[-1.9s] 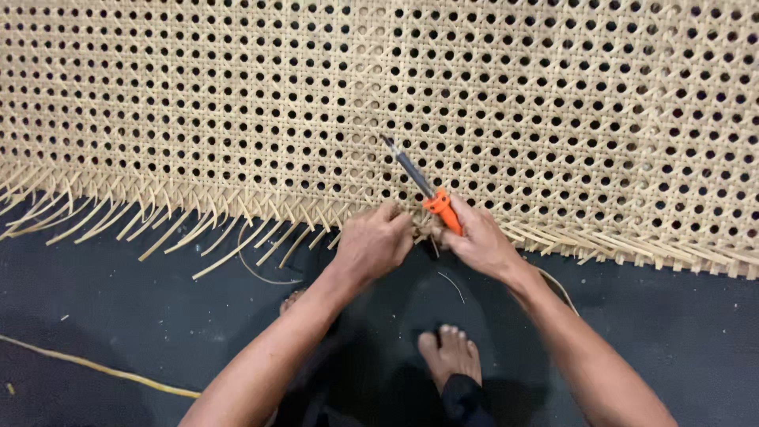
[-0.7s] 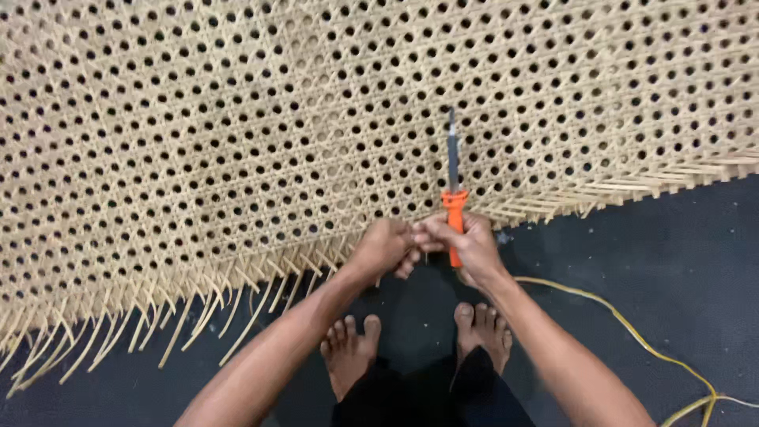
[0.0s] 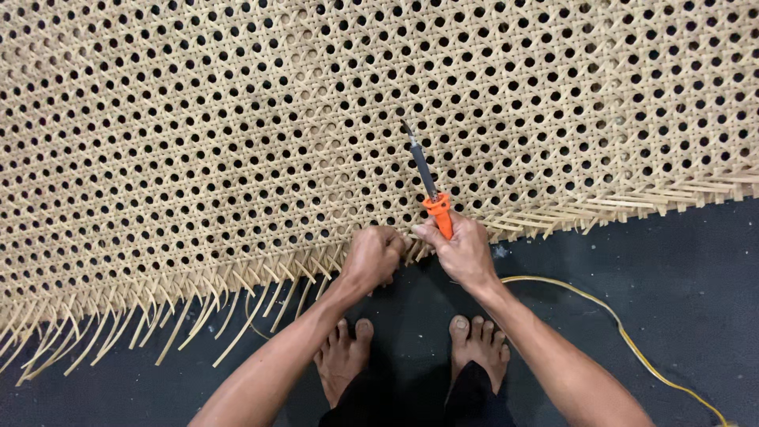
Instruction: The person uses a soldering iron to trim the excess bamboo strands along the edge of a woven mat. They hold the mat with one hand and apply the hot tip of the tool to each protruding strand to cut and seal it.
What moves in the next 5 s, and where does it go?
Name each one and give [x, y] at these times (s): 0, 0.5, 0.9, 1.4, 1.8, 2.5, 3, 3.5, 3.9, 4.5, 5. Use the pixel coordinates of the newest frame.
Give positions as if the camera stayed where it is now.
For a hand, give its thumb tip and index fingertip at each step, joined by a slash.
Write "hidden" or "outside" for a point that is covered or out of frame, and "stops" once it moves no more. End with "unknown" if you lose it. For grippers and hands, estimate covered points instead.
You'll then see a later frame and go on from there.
orange-handled soldering iron: [436, 204] [445, 229] [472, 245] [486, 263] [483, 262] [470, 252] [521, 242] [430, 203] [399, 220] [400, 231] [405, 211]
left hand: [400, 245]/[402, 260] [400, 243]/[398, 259] [399, 243]/[395, 257] [402, 243]/[400, 255] [402, 242]/[396, 256] [403, 239]/[392, 258] [390, 235]/[389, 249] [386, 256]/[383, 262] [388, 265]/[380, 267] [381, 250]/[377, 245] [398, 263]/[396, 266]
right hand: [420, 231]/[426, 238] [424, 247]/[431, 255] [456, 276]/[469, 270] [491, 284]/[511, 272] [490, 280]/[516, 275] [489, 260]/[515, 275] [523, 258]/[539, 262] [421, 242]/[419, 229] [400, 247]/[406, 239] [407, 259]/[408, 257] [387, 236]/[395, 240]

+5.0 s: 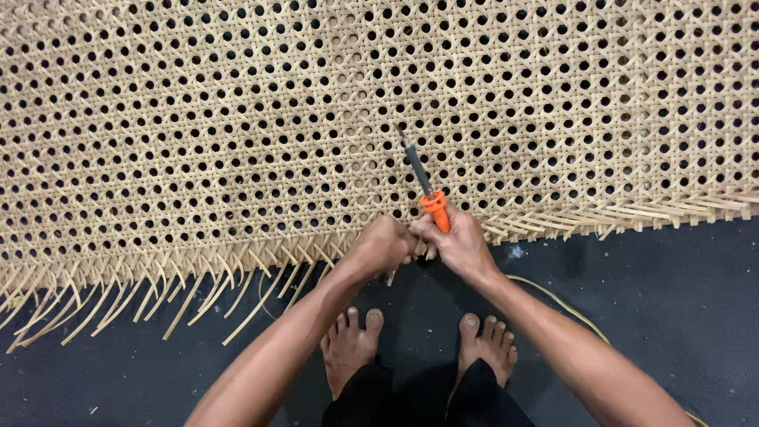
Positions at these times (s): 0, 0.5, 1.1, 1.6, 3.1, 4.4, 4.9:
orange-handled soldering iron: [433, 202] [434, 195] [439, 223] [484, 247] [480, 250] [405, 217] [410, 218]
left hand: [416, 255]/[413, 258] [413, 243]/[415, 252] [402, 235]/[402, 248] [407, 234]/[398, 251] [406, 234]/[396, 251] [389, 259]/[381, 259] [390, 252]/[385, 245]
right hand: [413, 225]/[420, 230] [418, 221]/[421, 228] [419, 237]/[427, 237] [487, 270]/[492, 256] [491, 262]/[508, 262] [408, 243]/[414, 235] [409, 244]/[412, 232]

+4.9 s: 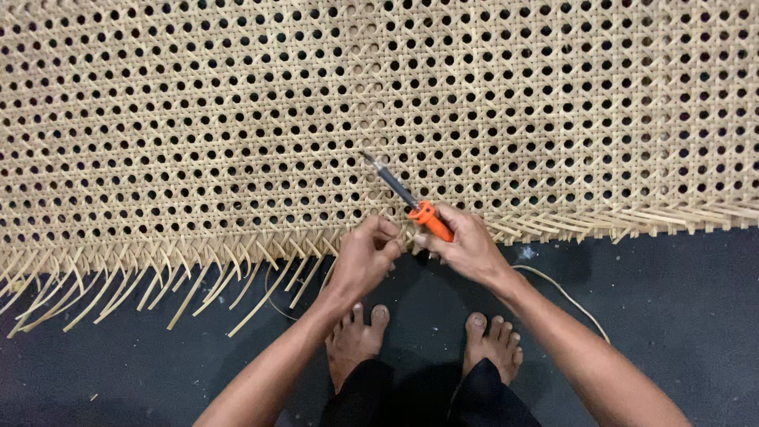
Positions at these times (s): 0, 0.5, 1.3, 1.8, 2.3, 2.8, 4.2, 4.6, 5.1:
orange-handled soldering iron: [422, 212] [433, 213] [444, 196] [437, 224] [493, 253] [482, 260] [503, 229] [433, 193] [395, 214]
left hand: [400, 246]/[395, 239] [398, 242]/[404, 243] [400, 235]/[400, 246] [400, 237]/[392, 248] [401, 230]/[398, 243] [396, 230]/[396, 241] [391, 219]/[381, 229] [387, 229]/[376, 241] [386, 253]/[377, 253]
right hand: [421, 239]/[424, 226] [425, 246]/[426, 233] [413, 212]/[418, 224] [418, 237]/[423, 242] [496, 272]/[514, 273] [485, 277]/[511, 277] [508, 243]/[502, 259] [417, 225]/[420, 217] [395, 246]/[408, 233]

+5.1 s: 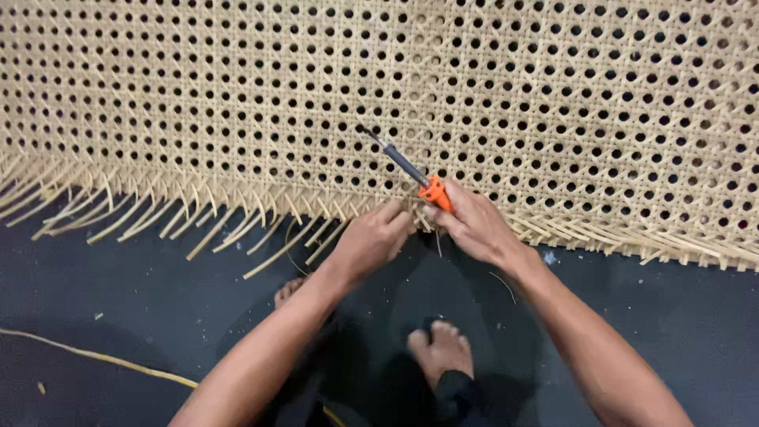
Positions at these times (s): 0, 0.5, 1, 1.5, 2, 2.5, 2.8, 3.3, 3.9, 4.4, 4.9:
orange-handled soldering iron: [432, 190] [430, 198] [432, 197] [445, 176] [457, 196] [463, 199] [498, 245] [492, 246] [491, 235] [532, 244] [505, 270]
left hand: [412, 229]/[403, 227] [412, 221]/[405, 223] [422, 234]/[403, 238] [419, 219]/[418, 228] [410, 206]/[405, 219] [416, 211]/[408, 223] [416, 206]/[412, 218] [409, 207]/[408, 217] [416, 206]/[406, 218] [419, 203]/[399, 217] [422, 186]/[404, 185]
right hand: [426, 220]/[439, 212] [431, 223]/[437, 217] [422, 218]/[435, 213] [423, 198]/[435, 191] [435, 209]/[451, 193] [443, 225]/[452, 219] [494, 265]/[524, 266] [495, 265]/[520, 260] [497, 245]/[518, 251] [542, 257]/[561, 271] [507, 285]/[523, 310]

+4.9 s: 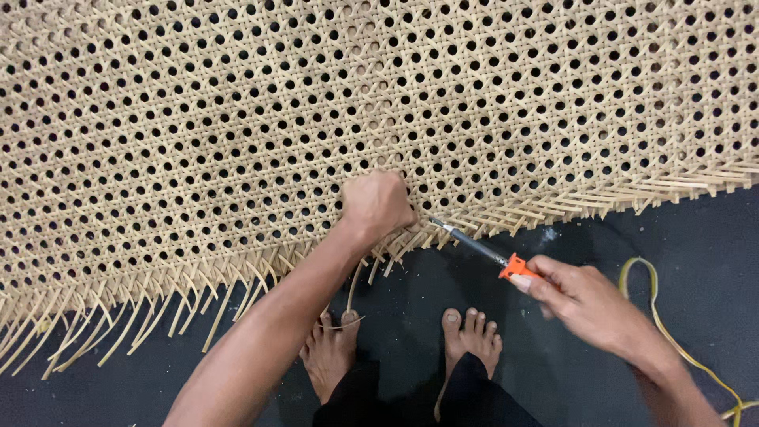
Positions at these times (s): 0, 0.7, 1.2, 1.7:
orange-handled soldering iron: [512, 267] [434, 215] [414, 215] [407, 213]
left hand: [407, 205]/[390, 211] [394, 260]/[390, 249] [394, 253]/[385, 242] [390, 247]/[390, 249]
right hand: [519, 282]/[542, 301] [416, 239]/[422, 230] [412, 244]/[420, 232] [407, 245]/[416, 231]

